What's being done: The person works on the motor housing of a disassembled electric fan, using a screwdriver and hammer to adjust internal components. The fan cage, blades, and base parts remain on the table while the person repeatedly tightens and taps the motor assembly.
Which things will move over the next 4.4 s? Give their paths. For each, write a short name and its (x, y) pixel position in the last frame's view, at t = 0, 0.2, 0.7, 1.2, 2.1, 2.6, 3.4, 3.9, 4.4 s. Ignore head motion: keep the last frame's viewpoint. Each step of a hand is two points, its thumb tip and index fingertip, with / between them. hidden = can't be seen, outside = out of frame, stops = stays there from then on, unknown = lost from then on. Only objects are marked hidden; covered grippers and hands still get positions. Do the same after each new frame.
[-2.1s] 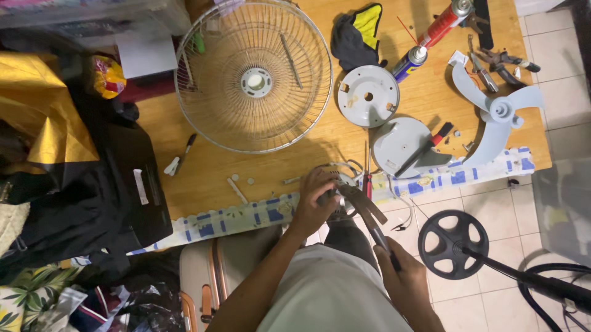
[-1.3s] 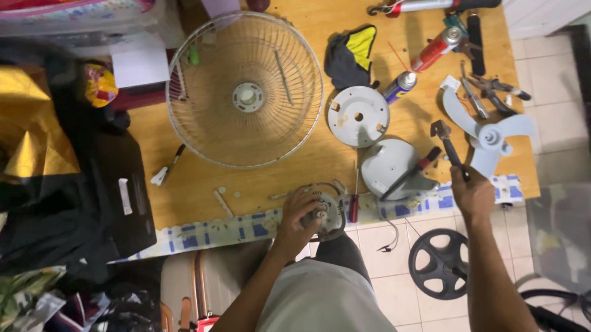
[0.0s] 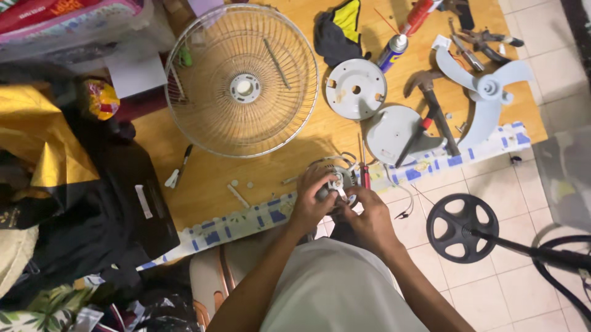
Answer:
red-handled screwdriver: (364, 164) (364, 164) (364, 164) (364, 164) (396, 186) (377, 197) (363, 191) (362, 191) (356, 187)
left hand: (335, 196)/(334, 181) (335, 195)/(334, 180) (334, 195)/(332, 180) (339, 196)/(337, 182) (346, 191)/(344, 179) (356, 192)/(351, 180) stops
right hand: (344, 207)/(350, 190) (344, 206)/(349, 194) (347, 203)/(351, 194) (348, 203)/(352, 190) (414, 205)/(411, 186) (399, 214)/(393, 196) (387, 205)/(373, 188) (376, 200)/(378, 191) (369, 198)/(369, 188)

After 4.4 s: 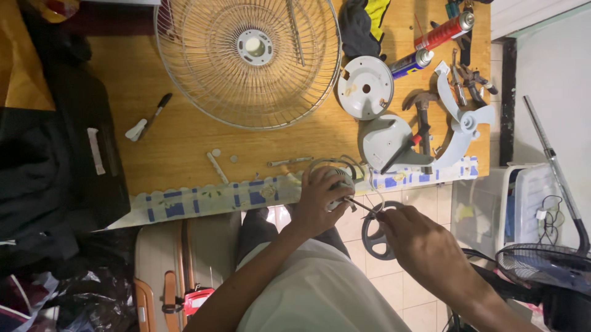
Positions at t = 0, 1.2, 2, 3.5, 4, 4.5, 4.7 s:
left hand: (349, 207)/(351, 194) (346, 207)/(351, 195) (347, 208)/(351, 197) (344, 201)/(348, 190) (343, 201)/(349, 190) (339, 197)/(349, 191) (342, 201)/(347, 192)
right hand: (386, 227)/(387, 217) (382, 231)/(385, 227) (383, 228)/(393, 220) (379, 224)/(387, 220) (377, 217)/(383, 214) stops

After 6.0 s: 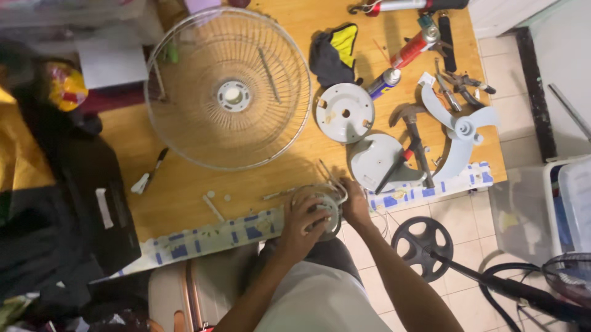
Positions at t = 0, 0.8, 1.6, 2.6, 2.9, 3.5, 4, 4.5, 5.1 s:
claw hammer: (416, 143) (414, 133) (384, 227) (354, 241) (355, 241) (354, 239) (352, 240) (351, 239) (350, 236)
left hand: (327, 225)/(327, 215) (320, 217)/(320, 207) (324, 213)/(325, 205) (325, 215)/(324, 202) (324, 214)/(323, 201) (324, 213)/(324, 202) (325, 218)/(323, 202) (320, 212)/(319, 197) (315, 208)/(316, 199)
right hand: (340, 193)/(341, 179) (407, 152)/(421, 152) (383, 239)/(383, 227) (356, 257)/(360, 245) (356, 257)/(361, 244) (354, 255)/(361, 243) (352, 257)/(360, 244) (351, 254)/(349, 246) (350, 252)/(348, 244)

